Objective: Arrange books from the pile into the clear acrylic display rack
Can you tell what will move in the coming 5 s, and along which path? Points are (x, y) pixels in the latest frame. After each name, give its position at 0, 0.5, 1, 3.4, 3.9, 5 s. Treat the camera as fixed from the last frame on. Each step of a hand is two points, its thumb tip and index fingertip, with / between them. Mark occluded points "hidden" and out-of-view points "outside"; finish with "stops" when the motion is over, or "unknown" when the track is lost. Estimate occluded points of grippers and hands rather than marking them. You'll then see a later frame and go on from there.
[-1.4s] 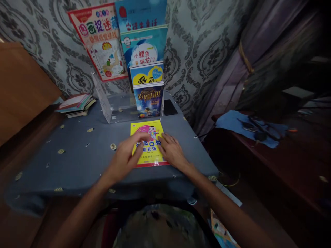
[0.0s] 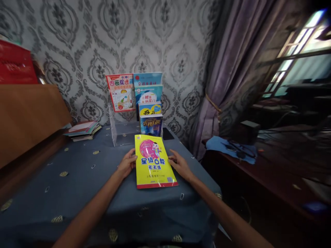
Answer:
yellow workbook: (153, 160) (143, 148) (138, 149) (114, 74) (114, 77) (116, 82)
left hand: (140, 156)/(139, 150) (126, 149)/(126, 141) (124, 155)/(126, 149) (107, 83)/(105, 78) (109, 86)/(106, 80) (111, 91)/(107, 85)
right hand: (167, 159)/(165, 151) (160, 150)/(158, 142) (154, 155)/(152, 152) unknown

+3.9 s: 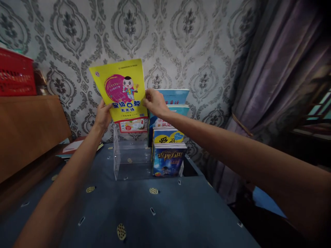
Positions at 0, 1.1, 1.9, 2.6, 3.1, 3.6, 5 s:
yellow workbook: (123, 94) (125, 99) (125, 99) (129, 100) (130, 104) (129, 110) (129, 111)
left hand: (115, 104)/(112, 97) (117, 109)/(113, 101) (118, 108)/(115, 99) (118, 109)/(116, 100) (120, 112)/(118, 104) (120, 113)/(120, 109) (121, 110)/(120, 107)
right hand: (145, 100)/(144, 99) (140, 88)/(139, 77) (145, 86)/(141, 70) unknown

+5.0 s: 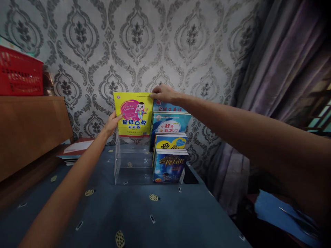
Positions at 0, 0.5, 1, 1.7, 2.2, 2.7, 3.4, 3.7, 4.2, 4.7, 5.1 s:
left hand: (125, 114)/(124, 111) (124, 114)/(124, 112) (124, 115)/(123, 111) (127, 116)/(125, 111) (123, 116)/(121, 113) (99, 165)/(101, 160) unknown
right hand: (152, 96)/(153, 101) (152, 96)/(150, 97) (156, 94)/(152, 95) (160, 98)/(154, 98) (160, 101)/(152, 101) (146, 230)/(136, 233) (147, 232)/(138, 233) stops

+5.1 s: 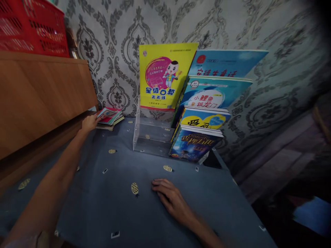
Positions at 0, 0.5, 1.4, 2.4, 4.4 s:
brown and white book: (98, 115) (106, 120) (107, 127) (106, 136) hidden
left hand: (100, 118)/(98, 118) (107, 128)/(106, 126) (109, 139)/(111, 134) (108, 123)/(104, 119) unknown

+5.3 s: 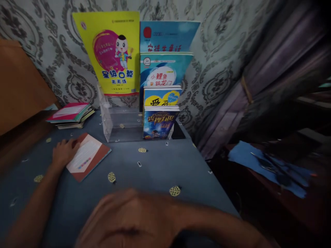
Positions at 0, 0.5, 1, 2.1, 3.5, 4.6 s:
brown and white book: (84, 156) (84, 156) (84, 156) hidden (126, 166) (148, 169)

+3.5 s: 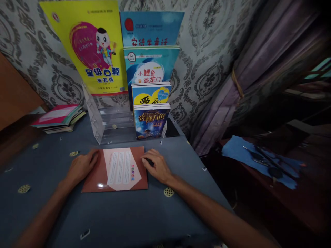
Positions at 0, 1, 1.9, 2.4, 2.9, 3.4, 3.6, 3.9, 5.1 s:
brown and white book: (118, 168) (143, 171) (158, 170) (155, 166) (156, 171) stops
left hand: (96, 155)/(97, 151) (117, 159)/(119, 153) (147, 159)/(150, 153) (145, 163)/(150, 156) (145, 161)/(149, 154) (146, 161)/(148, 154) (145, 161)/(148, 154) (148, 163)/(149, 155) (184, 192)/(190, 184)
right hand: (143, 159)/(140, 163) (147, 158)/(144, 155) (151, 156)/(147, 149) (152, 157)/(148, 149) (154, 158)/(150, 148) (166, 157)/(165, 146) (166, 157)/(165, 146) (167, 157)/(165, 147) (173, 152)/(166, 147)

